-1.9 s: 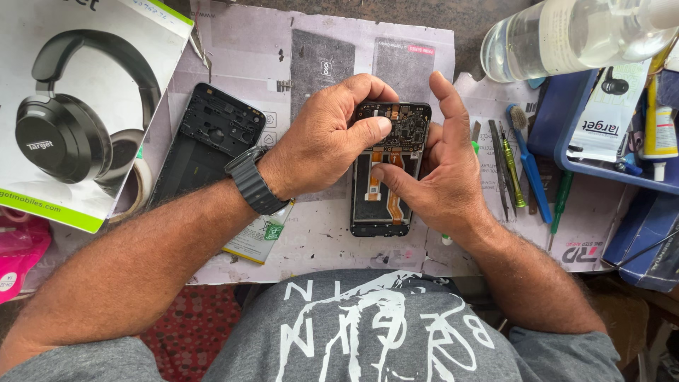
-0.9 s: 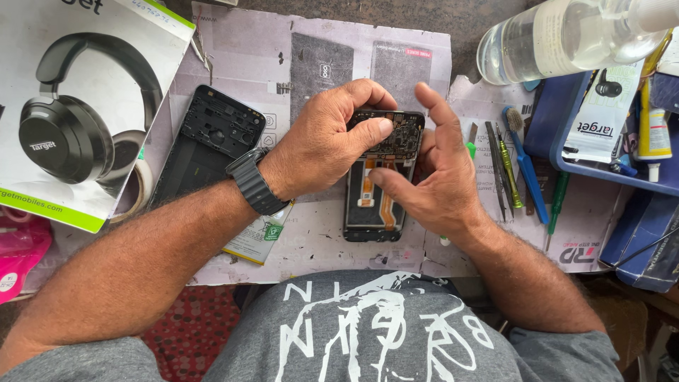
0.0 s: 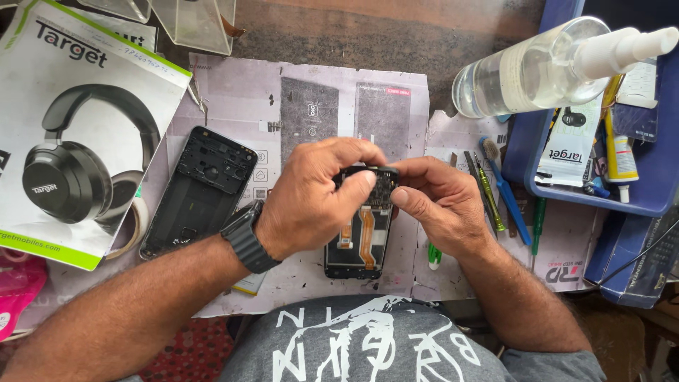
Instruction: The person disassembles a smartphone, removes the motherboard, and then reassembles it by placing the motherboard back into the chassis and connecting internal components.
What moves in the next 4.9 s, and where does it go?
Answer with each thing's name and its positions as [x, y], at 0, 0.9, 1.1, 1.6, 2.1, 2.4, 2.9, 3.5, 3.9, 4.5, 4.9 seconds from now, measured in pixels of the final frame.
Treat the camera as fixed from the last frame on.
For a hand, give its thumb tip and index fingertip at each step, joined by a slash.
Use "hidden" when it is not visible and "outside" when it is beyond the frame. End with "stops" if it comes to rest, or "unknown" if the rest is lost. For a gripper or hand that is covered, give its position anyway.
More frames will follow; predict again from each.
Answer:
opened smartphone chassis with orange flex cables: [361, 221] [357, 231] [356, 232] [355, 231] [355, 231] [352, 234] [350, 236] [350, 238] [349, 240] [352, 229] [347, 230]
left hand: [364, 177]/[379, 165] [376, 186]/[383, 179] [376, 184]/[382, 180] [377, 192]/[383, 180] [377, 195]/[383, 181] [375, 194]/[379, 184] [375, 196]/[377, 185] [374, 199]/[376, 188] [373, 202]/[376, 190] [366, 187]/[366, 180] [367, 189]/[369, 181]
right hand: [399, 197]/[388, 174] [408, 195]/[393, 184] [404, 193]/[393, 184] [402, 194]/[393, 184] [398, 193]/[390, 183] [396, 201]/[387, 185] [392, 203]/[386, 191] [392, 209]/[386, 194] [390, 212]/[385, 197] outside [545, 371]/[542, 356]

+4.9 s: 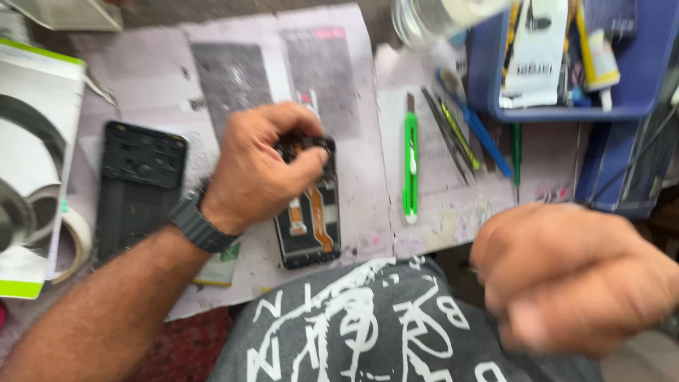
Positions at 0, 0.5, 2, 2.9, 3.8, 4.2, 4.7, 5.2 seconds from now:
dark metal tweezers: [448, 134] [451, 132] [415, 161] [419, 147] [419, 144] [419, 141] [434, 118] [383, 135]
right hand: [517, 325]/[510, 309] [458, 168]/[469, 150] [379, 170]/[389, 143] [375, 156]/[388, 143] [380, 152]/[393, 139] [378, 148]/[391, 133] [403, 133]/[390, 127] [344, 167]/[343, 143]

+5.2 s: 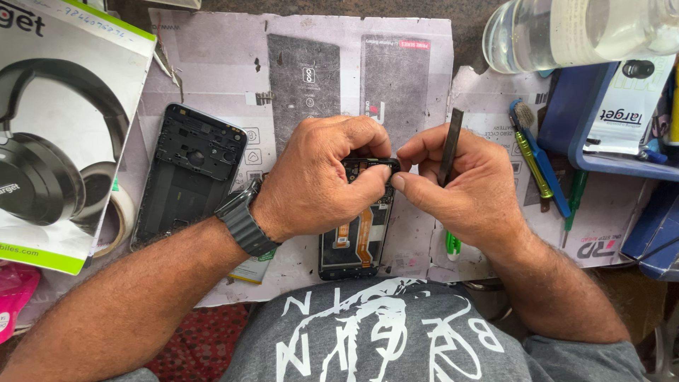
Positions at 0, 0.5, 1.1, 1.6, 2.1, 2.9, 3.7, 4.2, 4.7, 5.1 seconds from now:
dark metal tweezers: [448, 156] [447, 155] [442, 154] [439, 154] [436, 154] [442, 161] [436, 167] [431, 174] [430, 174] [426, 177]
left hand: [381, 171]/[382, 165] [378, 177]/[381, 165] [374, 174]/[384, 168] [368, 172]/[384, 165] [371, 177]/[383, 170] [378, 185]/[382, 174] [376, 186]/[377, 180] [376, 185]/[376, 184] stops
right hand: [401, 181]/[405, 157] [401, 183]/[406, 164] [402, 182]/[400, 160] [399, 184]/[401, 163] [400, 183]/[402, 166] [397, 187]/[399, 166] [392, 198]/[395, 174] [389, 204]/[391, 184] stops

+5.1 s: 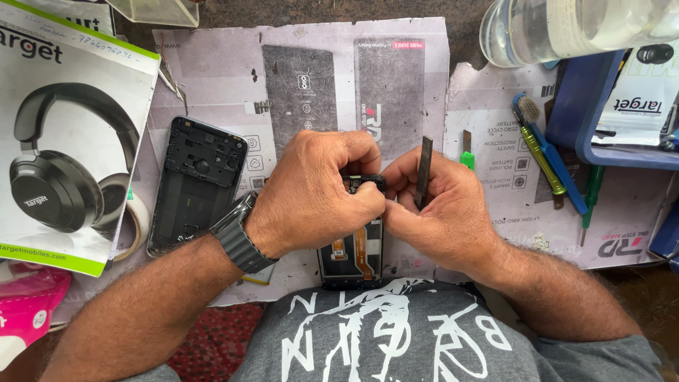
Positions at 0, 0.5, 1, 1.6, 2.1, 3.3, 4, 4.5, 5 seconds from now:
opened smartphone chassis with orange flex cables: [351, 231] [351, 229] [351, 227] [361, 225] [365, 227] [367, 219] [367, 217] [367, 216] [371, 209]
dark metal tweezers: [422, 177] [421, 178] [426, 167] [428, 153] [427, 149] [431, 144] [433, 147] [429, 146] [421, 118]
left hand: [367, 191]/[367, 187] [369, 186]/[362, 182] [358, 183]/[367, 177] [367, 184]/[375, 178] [366, 189]/[381, 177] [358, 173]/[381, 162] [366, 174]/[383, 162] [365, 172]/[380, 164] [371, 160]/[392, 148]
right hand: [386, 206]/[388, 188] [382, 202]/[387, 187] [384, 199]/[384, 179] [394, 187]/[394, 174] [398, 188]/[398, 176] [403, 190]/[394, 166] [401, 173]/[397, 163] [396, 171]/[395, 164] [407, 158]/[405, 152]

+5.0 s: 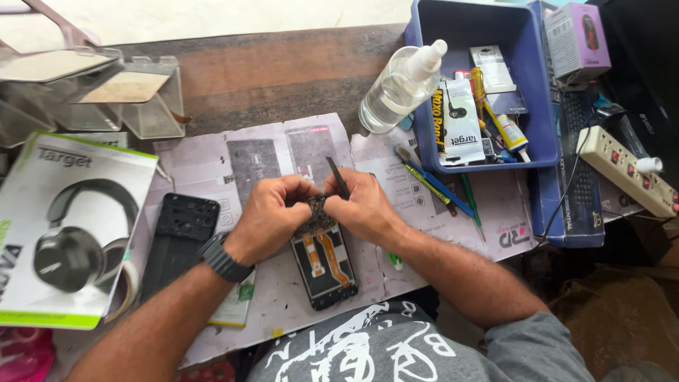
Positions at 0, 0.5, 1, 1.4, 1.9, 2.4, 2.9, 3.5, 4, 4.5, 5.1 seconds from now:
dark metal tweezers: [341, 184] [347, 174] [347, 180] [399, 212] [408, 255] [408, 255] [408, 255] [408, 255] [408, 255] hidden hidden
left hand: [308, 208]/[321, 200] [317, 206]/[332, 193] [312, 200]/[326, 189] [307, 211]/[319, 196] [354, 185]/[353, 186] [391, 143]/[373, 146] [262, 148]/[262, 150] [179, 304]/[161, 332] [182, 333]/[167, 359] [183, 326]/[155, 318] [184, 321]/[154, 311]
right hand: [332, 204]/[331, 202] [342, 195]/[340, 192] [336, 192]/[337, 193] [398, 226]/[403, 204] outside outside [287, 316]/[269, 309] [306, 267]/[301, 256] [273, 250]/[271, 238] [199, 253]/[196, 223] [192, 241]/[207, 227]

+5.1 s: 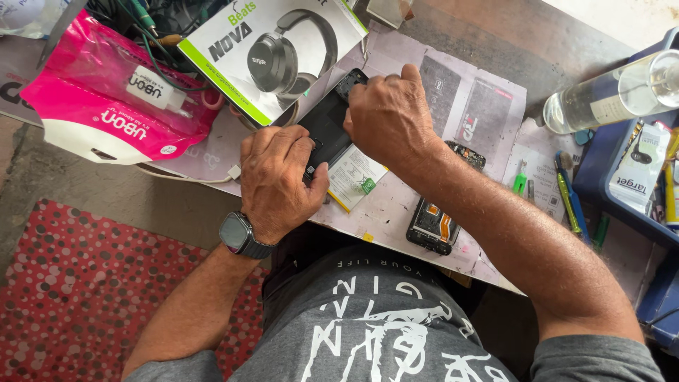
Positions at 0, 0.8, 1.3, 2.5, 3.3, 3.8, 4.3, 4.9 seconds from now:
small black plastic motherboard cover: [353, 85] [453, 129] [468, 156] [470, 165] stops
left hand: [323, 167]/[310, 142] [383, 174]/[378, 147] [451, 146]/[458, 147] [469, 121]/[474, 128] [433, 144]/[444, 132] [436, 173]/[451, 142] [437, 172]/[449, 149] [447, 178]/[453, 139]
right hand: [354, 113]/[373, 110] [460, 147]/[459, 131] [480, 179]/[480, 143] [476, 190]/[492, 155] [469, 194]/[485, 164] [468, 197]/[481, 166] [470, 196]/[482, 163] [465, 186]/[481, 160]

